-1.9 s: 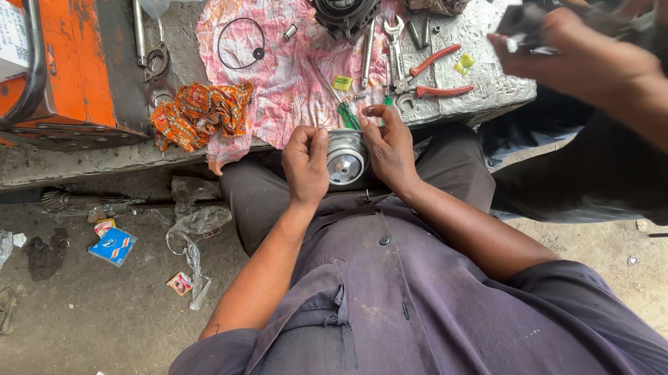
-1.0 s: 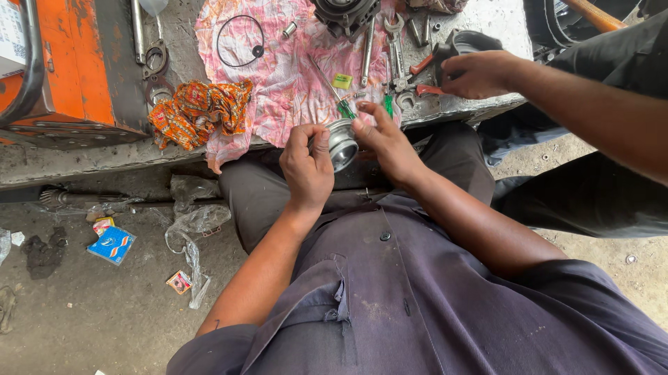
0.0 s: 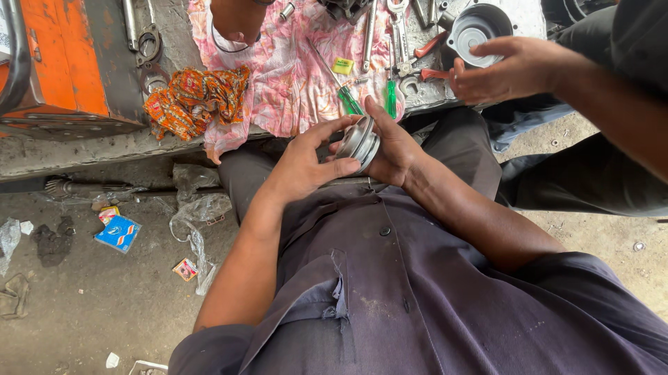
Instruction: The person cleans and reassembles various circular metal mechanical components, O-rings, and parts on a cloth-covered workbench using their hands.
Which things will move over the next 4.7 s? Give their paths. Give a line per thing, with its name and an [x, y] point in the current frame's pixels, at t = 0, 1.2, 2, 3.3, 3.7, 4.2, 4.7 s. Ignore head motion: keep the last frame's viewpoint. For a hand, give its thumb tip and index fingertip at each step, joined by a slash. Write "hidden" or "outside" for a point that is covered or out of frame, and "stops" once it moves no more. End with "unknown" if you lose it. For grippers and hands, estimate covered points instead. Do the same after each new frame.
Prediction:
round silver metal piston: [358, 145] [335, 153] [337, 153] [331, 146] [328, 145] [311, 149] [300, 158]
left hand: [357, 168]/[354, 121] [327, 170]/[322, 129] [328, 167]/[326, 130] [317, 136]/[319, 128] [316, 137]/[317, 126] [295, 145]/[306, 139] [284, 153]/[295, 148]
right hand: [373, 98]/[346, 128] [358, 183]/[334, 109] [381, 100]/[323, 110] [359, 179]/[319, 143] [349, 174]/[326, 122] [355, 95]/[353, 88] [348, 75]/[337, 67]

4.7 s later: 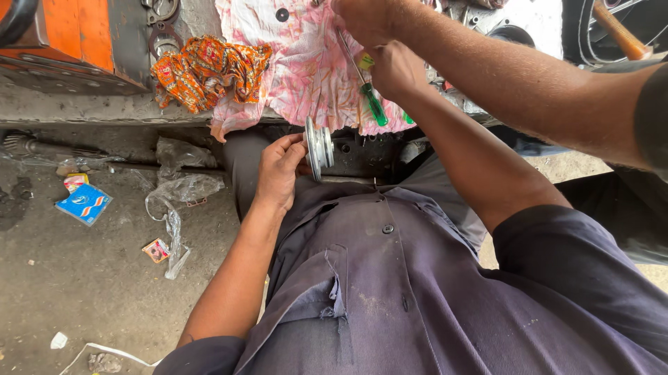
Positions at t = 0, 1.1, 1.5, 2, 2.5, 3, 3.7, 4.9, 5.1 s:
round silver metal piston: [318, 148] [343, 147] [346, 146] [342, 146] [339, 147] [340, 144] [359, 138] [349, 144] [350, 143]
small yellow grease sachet: [365, 61] [418, 131] [409, 135] [400, 133] [399, 113] [396, 108] [388, 118] [422, 126] [421, 128]
left hand: [303, 141]/[313, 137] [328, 139]/[339, 132] [330, 138]/[342, 133] [325, 140]/[335, 134] [321, 140]/[333, 135] [323, 136]/[335, 134] [343, 130]/[354, 129] [332, 138]/[343, 134] [332, 137]/[344, 132]
right hand: [375, 69]/[364, 59] [395, 144]/[395, 101] [388, 141]/[380, 119] [395, 121]/[393, 122] [402, 108]/[405, 109] [400, 105]/[395, 111] [392, 114]/[390, 124] [426, 115]/[426, 128] [426, 116]/[426, 129]

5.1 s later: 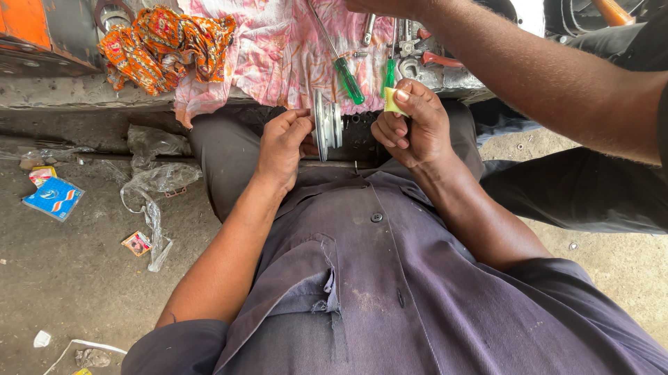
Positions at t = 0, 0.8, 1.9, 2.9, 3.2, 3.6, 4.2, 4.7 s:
round silver metal piston: [327, 125] [324, 125] [338, 97] [309, 99] [303, 104] [302, 105] stops
small yellow grease sachet: [394, 101] [388, 112] [360, 142] [374, 131] [385, 122] [383, 111] [389, 105] [395, 104]
left hand: [307, 118]/[320, 114] [306, 118]/[320, 115] [332, 101]/[324, 89] [272, 89]/[297, 82] [267, 91]/[293, 81] [266, 93]/[294, 87] [269, 94]/[294, 89] [270, 96]/[297, 92]
right hand: [403, 93]/[403, 108] [383, 116]/[397, 109] [374, 148]/[348, 130] [385, 140]/[368, 113] [395, 128]/[389, 116] [388, 115]/[375, 110] [389, 114]/[378, 124] [389, 116]/[384, 118]

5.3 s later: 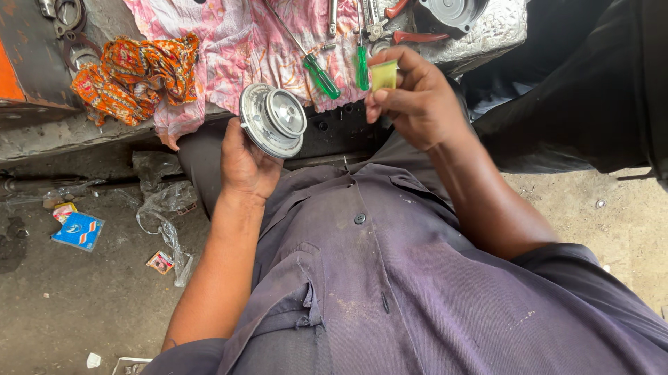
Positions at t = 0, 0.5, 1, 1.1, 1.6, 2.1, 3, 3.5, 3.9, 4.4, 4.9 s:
round silver metal piston: [273, 120] [278, 122] [282, 123] [286, 123] [308, 119] [309, 120] [294, 117] [263, 101] [273, 118] [277, 119] [278, 123]
small yellow grease sachet: [383, 76] [379, 87] [377, 97] [374, 100] [373, 118] [373, 104] [355, 84] [363, 103] [374, 86] [371, 86] [365, 99]
left hand: [233, 115]/[262, 106] [241, 117]/[265, 108] [248, 117]/[270, 109] [251, 117]/[274, 108] [276, 112]/[301, 109] [276, 113]/[300, 111] [258, 110]/[283, 104] [235, 101]/[255, 92] [240, 112]/[265, 101] [245, 110]/[267, 104] [248, 116]/[269, 107]
right hand: [381, 95]/[375, 69] [370, 97]/[358, 105] [378, 112]/[364, 113] [373, 113]/[366, 116] [368, 123]/[363, 136] [369, 112]/[366, 121] [367, 89]/[342, 90] [381, 81]/[348, 108] [395, 63]/[363, 96] [386, 77]/[368, 96] [392, 105]/[367, 90]

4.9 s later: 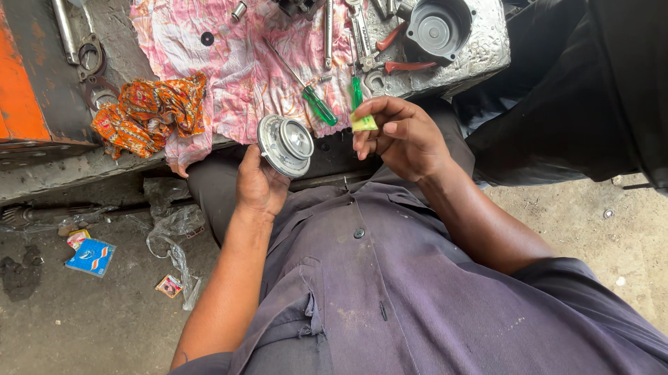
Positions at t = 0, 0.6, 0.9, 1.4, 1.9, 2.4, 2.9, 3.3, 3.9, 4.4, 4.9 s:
round silver metal piston: [285, 146] [285, 146] [287, 146] [290, 146] [291, 149] [291, 149] [291, 149] [291, 149] [299, 146] [309, 142] [311, 145]
small yellow grease sachet: [363, 123] [373, 111] [370, 115] [372, 114] [378, 108] [361, 120] [369, 111] [378, 104] [391, 105] [340, 145] [333, 150]
left hand: [257, 141]/[277, 132] [256, 142]/[278, 134] [255, 144]/[278, 135] [264, 142]/[283, 136] [264, 145]/[284, 138] [266, 146]/[285, 141] [264, 146]/[284, 140] [264, 146]/[284, 137] [270, 139]/[290, 129] [281, 138]/[302, 131] [288, 141]/[308, 138]
right hand: [388, 127]/[365, 115] [370, 131]/[365, 87] [371, 130]/[359, 112] [372, 125]/[365, 124] [376, 120]/[376, 127] [365, 133]/[359, 111] [368, 120]/[358, 120] [381, 104]/[370, 123] [397, 107]/[395, 129] [334, 155]/[334, 163] [328, 154]/[340, 169]

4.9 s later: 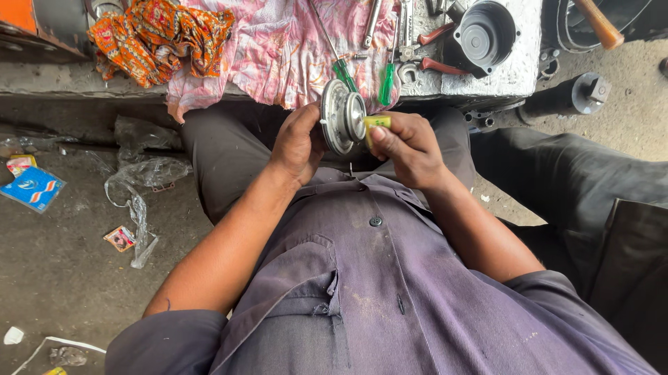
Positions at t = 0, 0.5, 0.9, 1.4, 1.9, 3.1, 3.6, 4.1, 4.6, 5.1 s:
round silver metal piston: [342, 117] [346, 117] [337, 111] [357, 106] [354, 102] [356, 111] stops
small yellow grease sachet: [377, 125] [399, 109] [435, 87] [378, 97] [379, 86] [381, 104] [383, 104] [386, 100] stops
left hand: [320, 104]/[340, 108] [321, 104]/[342, 105] [312, 98]/[333, 96] [344, 92]/[343, 110] [339, 92]/[351, 101] [339, 101]/[359, 101] stops
right hand: [373, 128]/[374, 147] [404, 109]/[404, 136] [444, 86]/[441, 115] [381, 98]/[394, 120] [378, 98]/[366, 103] [387, 107]/[381, 95] [383, 107]/[375, 106] [384, 104]/[376, 108] [389, 101]/[384, 110] [389, 104]/[381, 111]

